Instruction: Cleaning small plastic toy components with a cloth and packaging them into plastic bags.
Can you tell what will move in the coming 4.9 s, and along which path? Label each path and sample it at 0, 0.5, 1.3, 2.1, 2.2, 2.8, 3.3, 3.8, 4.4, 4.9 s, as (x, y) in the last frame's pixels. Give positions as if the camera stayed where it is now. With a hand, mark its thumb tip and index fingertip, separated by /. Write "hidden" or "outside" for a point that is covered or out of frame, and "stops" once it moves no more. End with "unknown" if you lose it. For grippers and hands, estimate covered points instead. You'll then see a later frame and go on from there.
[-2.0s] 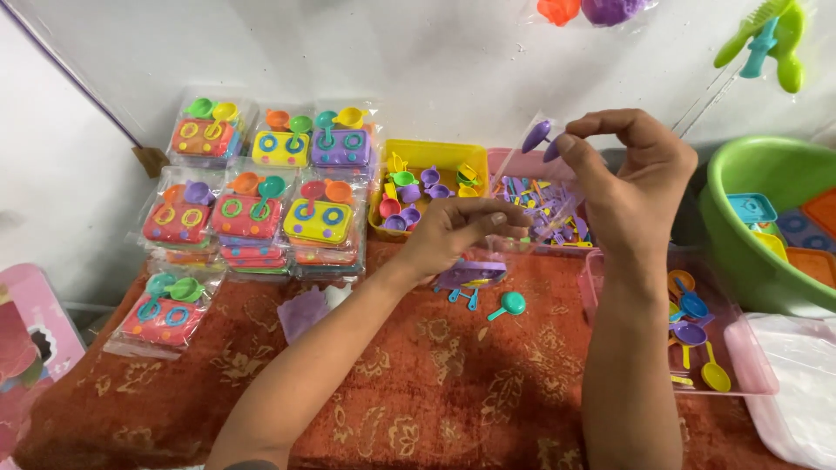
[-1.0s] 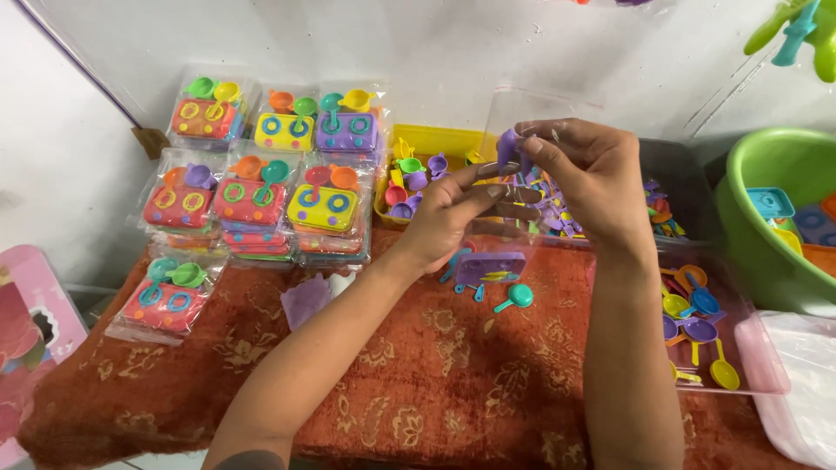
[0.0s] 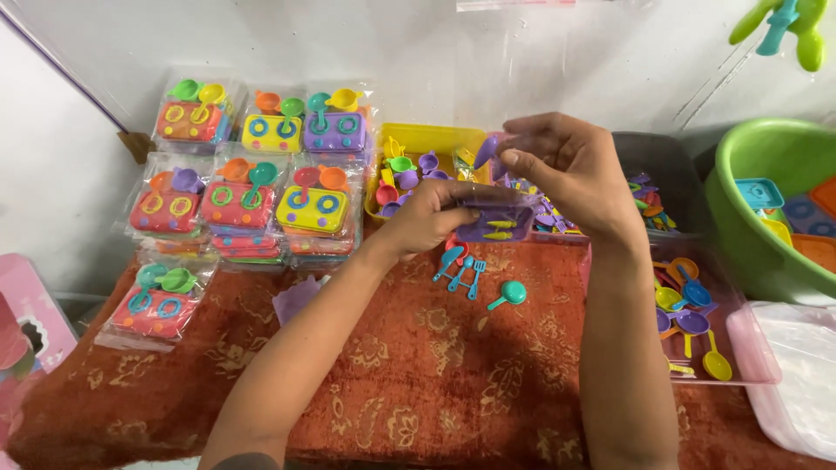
clear plastic bag: (512, 124) (509, 138) (503, 141) (452, 176) (438, 172) (433, 158) (466, 140) (482, 184) (494, 200) (492, 205)
purple toy stove: (496, 222) (497, 215) (495, 204) (450, 234) (434, 226) (423, 229) (436, 238) (462, 246) (460, 261) (460, 265)
purple toy utensil set: (492, 154) (493, 177) (486, 204) (434, 236) (420, 227) (410, 232) (423, 240) (448, 246) hidden hidden
blue toy utensil set: (461, 270) (461, 270) (461, 270) (461, 270) (461, 270) (448, 264) (480, 212) (551, 112) (584, 100) (553, 108)
left hand: (486, 214)/(506, 187) (488, 207)/(505, 183) (476, 204)/(501, 160) (444, 144)/(473, 129) (436, 140)/(462, 126) (435, 134)/(453, 122) (449, 150)/(466, 139) (470, 177)/(488, 168) (490, 196)/(506, 192) (493, 208)/(511, 205)
right hand: (498, 156)/(504, 124) (514, 141)/(509, 130) (497, 168)/(501, 143) (474, 181)/(484, 163) (482, 187)/(501, 179) (447, 291)/(439, 286) (494, 229)/(486, 201) (575, 115)/(580, 96) (618, 100)/(624, 98) (581, 116)/(592, 101)

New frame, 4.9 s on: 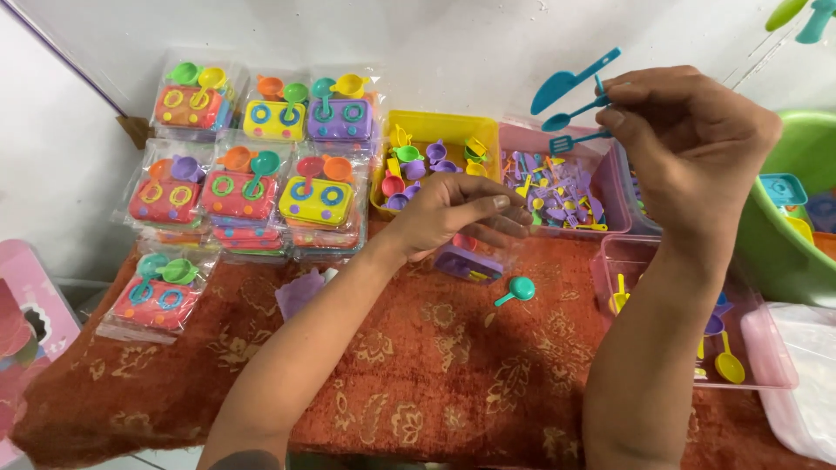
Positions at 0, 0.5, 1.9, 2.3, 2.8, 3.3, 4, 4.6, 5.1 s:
clear plastic bag: (504, 202) (509, 202) (514, 156) (517, 151) (528, 139) (527, 132) (484, 138) (484, 123) (477, 123)
purple toy stove: (469, 265) (468, 266) (485, 239) (488, 241) (497, 243) (501, 234) (479, 197) (494, 178) (486, 176)
purple toy utensil set: hidden hidden (470, 241) (474, 241) (482, 244) (486, 235) (478, 199) (479, 179) (471, 177)
blue toy utensil set: (576, 102) (542, 145) (517, 151) (515, 165) (525, 154) (509, 177) (481, 133) (485, 110) (479, 102)
left hand: (505, 207)/(524, 203) (506, 208)/(526, 202) (506, 206)/(519, 193) (508, 204)/(523, 189) (506, 221)/(526, 193) (517, 208)/(527, 193) (488, 148)/(500, 152) (466, 147)/(469, 135) (455, 139)/(450, 120)
right hand: (605, 110)/(618, 95) (563, 137)/(583, 113) (532, 112)/(539, 90) (529, 117)/(533, 118) (544, 109)/(557, 99) (534, 121)/(547, 104) (497, 163)/(510, 117) (495, 139)/(519, 135) (489, 132)/(512, 135)

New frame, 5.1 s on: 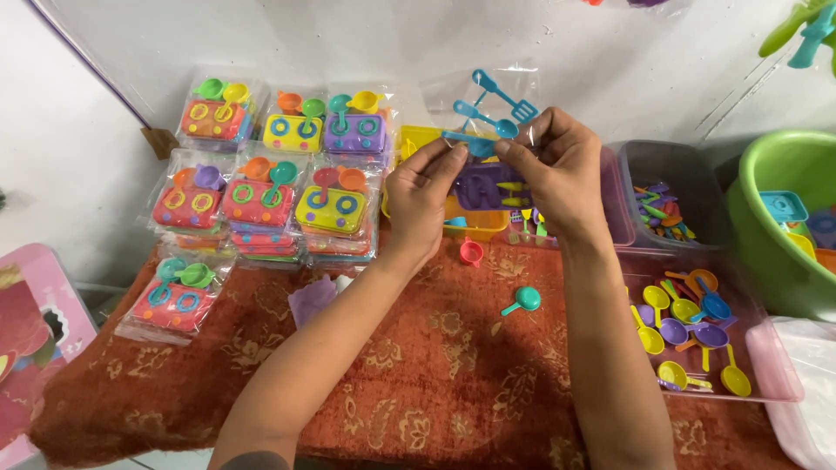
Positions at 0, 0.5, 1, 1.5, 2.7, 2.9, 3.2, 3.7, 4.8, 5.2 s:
clear plastic bag: (486, 137) (469, 130) (481, 138) (482, 136) (526, 164) (529, 163) (528, 167) (531, 165) (534, 159) (532, 168)
purple toy stove: (494, 187) (482, 187) (488, 196) (486, 197) (503, 226) (504, 226) (502, 226) (502, 228) (509, 224) (515, 223)
blue toy utensil set: (489, 117) (468, 114) (479, 120) (481, 116) (511, 153) (513, 159) (514, 167) (515, 171) (520, 176) (521, 187)
left hand: (465, 152)/(461, 134) (439, 137)/(439, 133) (450, 143)/(459, 146) (462, 146)/(461, 137) (509, 216)/(514, 197) (510, 216)/(516, 194) (511, 214)/(516, 197) (501, 202)/(516, 196) (507, 213)/(516, 189) (512, 217)/(523, 187)
right hand: (497, 145)/(519, 149) (488, 162)/(495, 152) (490, 159)/(500, 153) (489, 156)/(499, 152) (533, 120)/(545, 112) (539, 117)/(548, 120) (537, 127)/(553, 121) (539, 138)/(552, 135) (540, 133)/(549, 123) (519, 156)/(528, 142)

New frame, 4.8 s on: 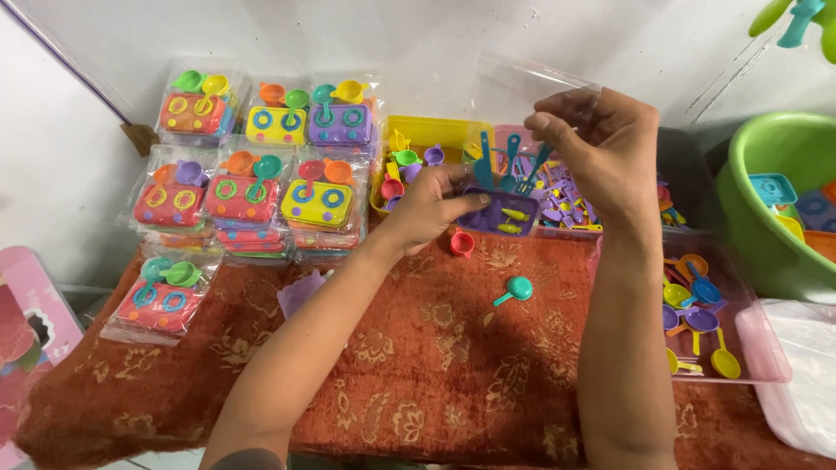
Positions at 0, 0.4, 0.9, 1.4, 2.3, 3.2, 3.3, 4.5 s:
clear plastic bag: (522, 146) (521, 155) (532, 147) (520, 151) (481, 170) (457, 158) (462, 159) (483, 201)
purple toy stove: (499, 213) (505, 211) (505, 212) (487, 211) hidden (437, 243) (435, 245) (462, 255)
blue toy utensil set: (509, 163) (510, 175) (519, 187) (515, 208) hidden hidden hidden hidden
red toy cup: (461, 243) (461, 243) (461, 243) (461, 243) hidden hidden hidden (526, 141)
left hand: (497, 202)/(506, 177) (502, 206)/(512, 175) (489, 206)/(505, 167) (498, 188)/(504, 149) (534, 232)/(465, 143) (444, 135)/(452, 118) (450, 137)/(456, 119) (499, 180)/(499, 154)
right hand: (528, 118)/(537, 108) (507, 143)/(516, 128) (539, 105)/(532, 112) (527, 116)/(517, 112) (476, 146)/(468, 103) (461, 255)/(475, 242) (461, 254)/(473, 246) (523, 142)/(531, 118)

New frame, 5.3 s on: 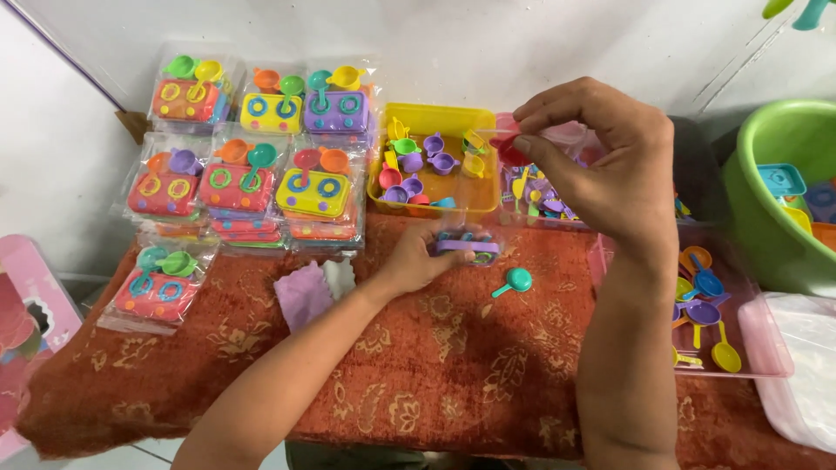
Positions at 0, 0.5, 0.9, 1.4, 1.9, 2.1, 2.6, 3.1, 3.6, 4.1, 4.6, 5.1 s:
clear plastic bag: (490, 196) (488, 189) (484, 170) (480, 167) (488, 176) (495, 178) (506, 179) (500, 178) (490, 182) (481, 199) (494, 199) (494, 203)
red toy cup: (515, 150) (482, 235) (481, 228) (477, 227) (480, 231) (481, 233) (483, 236) (481, 237) (481, 237) (484, 241) (490, 236) (487, 235)
teal toy pan: (516, 281) (516, 281) (516, 281) (516, 281) (536, 264) (596, 205) (536, 87) (489, 199) (460, 227) (464, 234) (469, 228) (475, 225)
left hand: (475, 255)/(481, 230) (473, 254)/(475, 228) (476, 244)/(473, 214) (469, 238)/(469, 214) (470, 243)/(469, 216) (469, 245)/(473, 225) (469, 249)/(477, 226) (468, 249)/(479, 225) (471, 244)/(468, 222) (477, 249)/(477, 222) (460, 244)/(464, 225) (463, 240)/(463, 232)
right hand: (518, 137)/(526, 134) (513, 125)/(531, 80) (507, 185)/(521, 153) (511, 290)/(509, 261) (543, 264)/(529, 252) (597, 202)/(598, 169) (556, 73)/(531, 56) (503, 106)/(491, 93) (562, 159)/(567, 154) (491, 225)/(498, 220) (494, 221)/(502, 214) (498, 224)/(508, 219)

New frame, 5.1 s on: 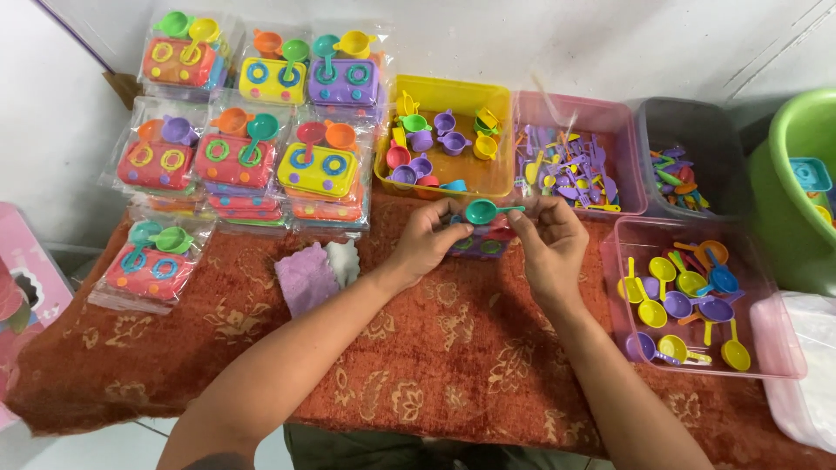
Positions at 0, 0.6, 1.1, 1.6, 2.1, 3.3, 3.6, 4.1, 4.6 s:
clear plastic bag: (507, 189) (509, 190) (496, 205) (517, 180) (517, 180) (520, 185) (520, 188) (516, 185) (496, 191)
red toy cup: (498, 223) (498, 223) (491, 227) (498, 229) (497, 229) (497, 231) (496, 232) (497, 234) (493, 240)
left hand: (472, 227)/(471, 219) (490, 224)/(480, 220) (477, 206)/(481, 201) (470, 210)/(470, 200) (477, 225)/(475, 206) (478, 210)/(478, 197) (474, 210)/(473, 194) (470, 203)/(473, 194) (467, 201)/(478, 196)
right hand: (510, 212)/(521, 207) (510, 210)/(519, 205) (496, 215)/(504, 213) (506, 214)/(519, 209) (503, 216)/(521, 209) (499, 213)/(508, 217) (502, 217)/(511, 226) (505, 217)/(510, 224) (497, 222)/(497, 226)

